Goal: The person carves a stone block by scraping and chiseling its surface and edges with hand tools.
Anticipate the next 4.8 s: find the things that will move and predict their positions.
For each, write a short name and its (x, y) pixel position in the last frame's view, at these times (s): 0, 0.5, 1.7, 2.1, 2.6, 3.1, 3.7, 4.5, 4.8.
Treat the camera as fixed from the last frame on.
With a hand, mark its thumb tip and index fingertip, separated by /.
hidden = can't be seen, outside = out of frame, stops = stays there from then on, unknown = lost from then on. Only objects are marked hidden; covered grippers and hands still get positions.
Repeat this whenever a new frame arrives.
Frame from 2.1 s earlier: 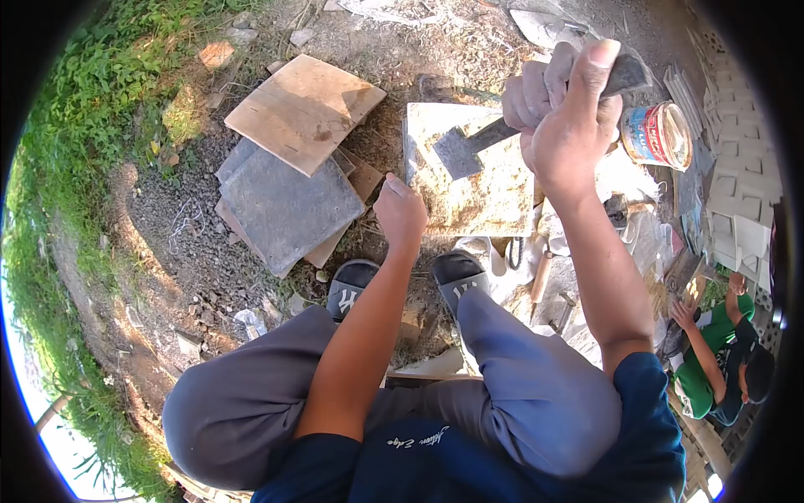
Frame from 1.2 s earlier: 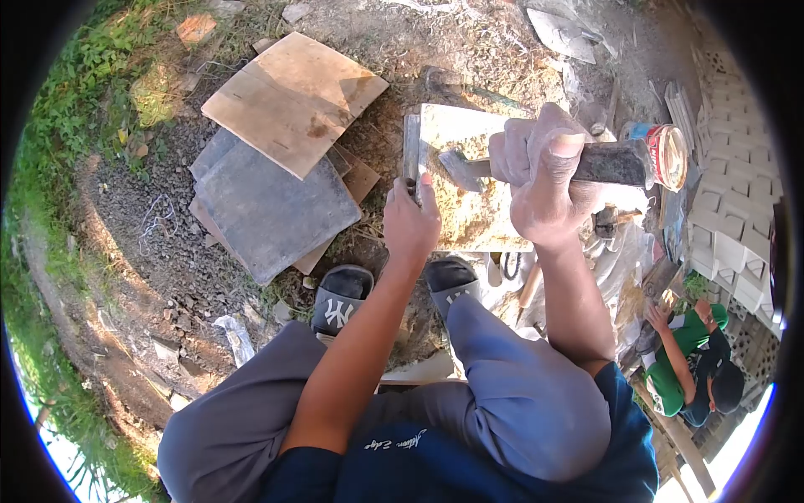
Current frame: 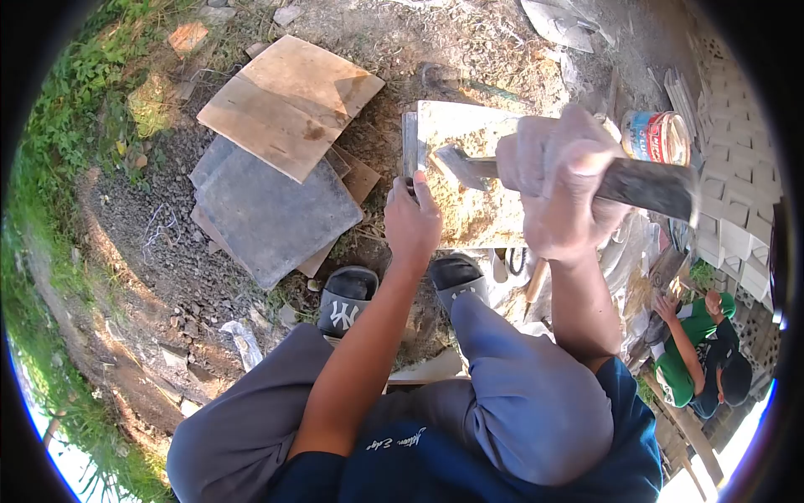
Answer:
long flat metal chisel: (565, 174) (521, 159) (373, 136) (479, 145) (469, 135) (456, 128) (446, 121) (560, 80) (478, 69)
left hand: (419, 174)/(414, 187) (422, 178)/(413, 184) (413, 119)/(413, 106) (496, 129)/(518, 110) (502, 110)/(501, 134) (467, 108)/(489, 112) (464, 97)/(493, 105) (582, 71)/(545, 71) (454, 63)/(481, 76)
right hand: (576, 147)/(542, 176) (460, 143)/(452, 121) (524, 194)/(539, 174) (527, 197)/(540, 181) stops

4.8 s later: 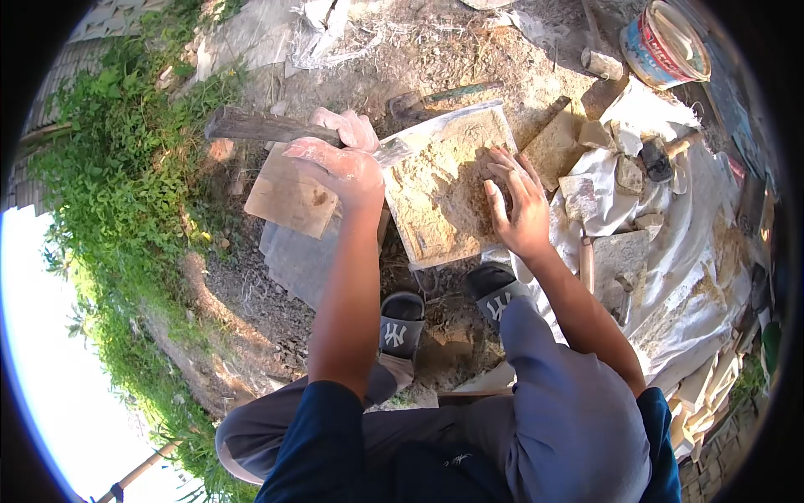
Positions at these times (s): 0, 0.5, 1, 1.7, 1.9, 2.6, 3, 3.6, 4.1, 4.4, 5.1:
long flat metal chisel: (314, 135) (329, 125) (332, 121) (327, 133) (311, 152) (317, 142) (309, 135) (348, 130) (354, 126) (374, 118) (369, 131)
left hand: (276, 157)/(337, 128) (285, 145)/(358, 120) (275, 153)/(355, 132) (274, 157)/(344, 129) (273, 173)/(348, 134) (282, 169)/(351, 140) (259, 166)/(338, 135) (291, 152)/(386, 141) (297, 156)/(397, 137) (340, 128)/(408, 134) (399, 103)/(399, 143)

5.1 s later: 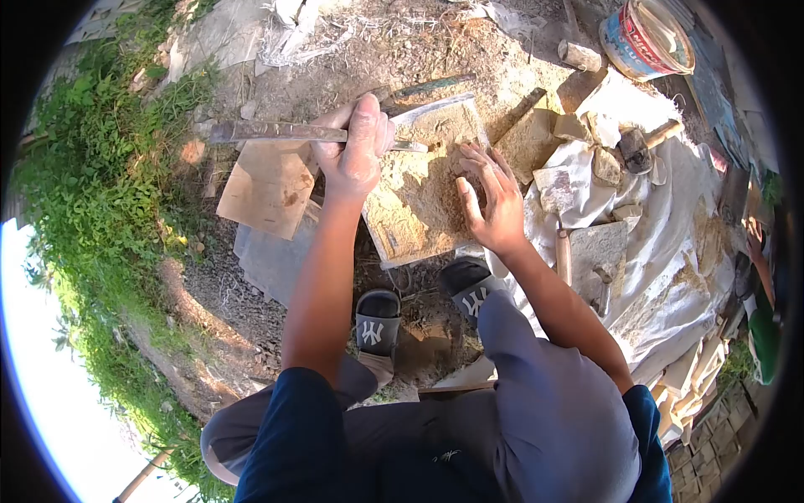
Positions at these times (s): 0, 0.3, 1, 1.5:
long flat metal chisel: (329, 135) (310, 106) (352, 112) (302, 137)
left hand: (360, 104)/(361, 145) (344, 59)/(351, 110) (377, 71)/(381, 111) (347, 75)/(356, 130)

